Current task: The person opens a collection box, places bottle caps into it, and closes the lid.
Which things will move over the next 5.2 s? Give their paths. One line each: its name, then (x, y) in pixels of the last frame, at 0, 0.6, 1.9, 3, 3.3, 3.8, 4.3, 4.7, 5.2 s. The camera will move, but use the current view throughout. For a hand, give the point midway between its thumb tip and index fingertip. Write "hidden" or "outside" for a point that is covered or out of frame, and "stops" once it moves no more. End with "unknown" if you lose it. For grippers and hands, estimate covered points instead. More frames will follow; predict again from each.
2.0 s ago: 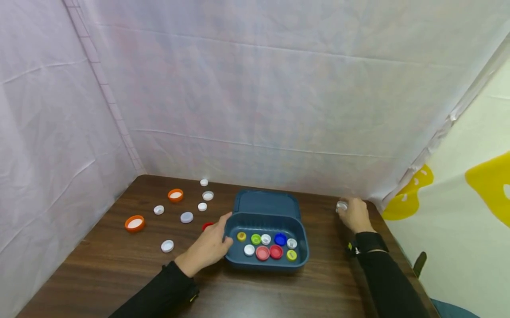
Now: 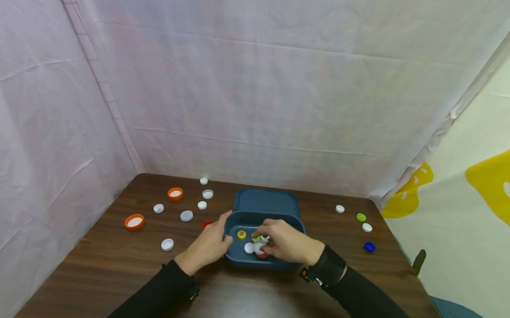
small white bottle cap: (339, 208) (339, 208) hidden hidden hidden (328, 207) (304, 200) (279, 218) (276, 249)
right hand: (255, 243) (266, 230) (321, 201) (332, 206) (334, 206) (325, 203) (300, 196) (275, 216) (265, 232)

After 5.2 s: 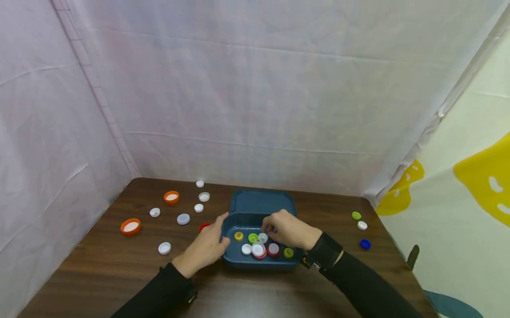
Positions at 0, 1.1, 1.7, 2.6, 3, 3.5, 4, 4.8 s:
green bottle cap: (356, 216) (356, 216) (356, 216) hidden hidden hidden (318, 204) (290, 218)
right hand: (262, 232) (290, 209) (321, 204) (349, 215) (340, 215) (331, 206) (311, 203) (283, 220)

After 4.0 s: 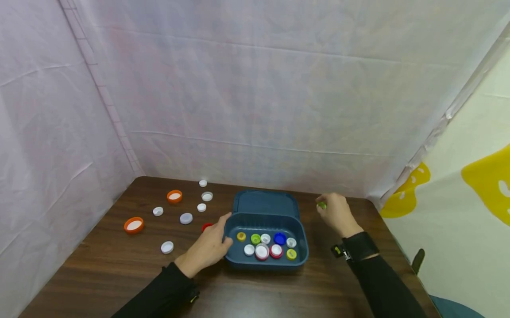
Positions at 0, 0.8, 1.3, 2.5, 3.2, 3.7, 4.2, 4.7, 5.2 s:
green bottle cap: (322, 206) (293, 220) (288, 233) stops
dark blue bottle cap: (370, 247) (370, 247) (370, 247) (370, 247) hidden hidden hidden (346, 232) (324, 223)
right hand: (314, 204) (285, 221) (284, 224) (324, 215) (355, 233) (356, 239) (351, 239) (340, 232) (317, 224)

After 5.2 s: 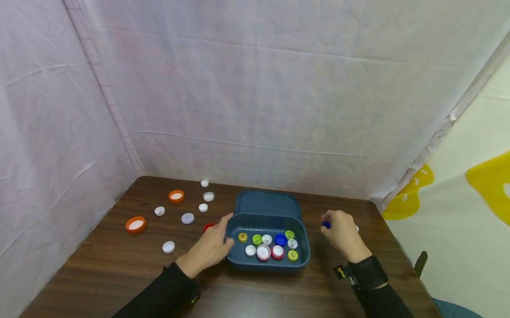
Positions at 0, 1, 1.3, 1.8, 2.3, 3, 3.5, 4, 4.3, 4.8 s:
dark blue bottle cap: (326, 224) (257, 244) (250, 251) (243, 259) stops
right hand: (319, 225) (251, 244) (242, 248) (247, 245) (258, 238) (290, 220) (323, 214) (340, 217) (342, 221) (341, 226)

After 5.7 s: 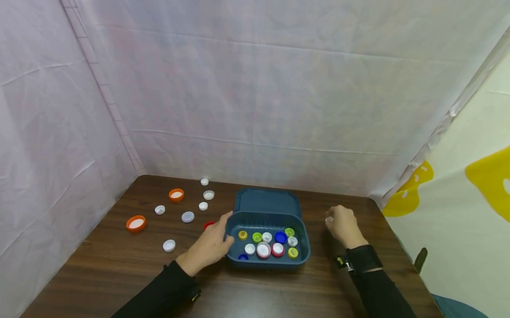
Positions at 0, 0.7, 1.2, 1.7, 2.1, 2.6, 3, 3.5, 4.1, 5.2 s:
small white bottle cap: (329, 219) (296, 215) (260, 231) (247, 237) stops
left hand: (231, 224) (231, 224) (231, 224) (231, 224) (231, 224) (231, 224) (230, 224) (230, 224) (231, 223) (191, 215)
right hand: (324, 217) (289, 215) (253, 231) (243, 237) (245, 236) (260, 229) (285, 222) (297, 231) stops

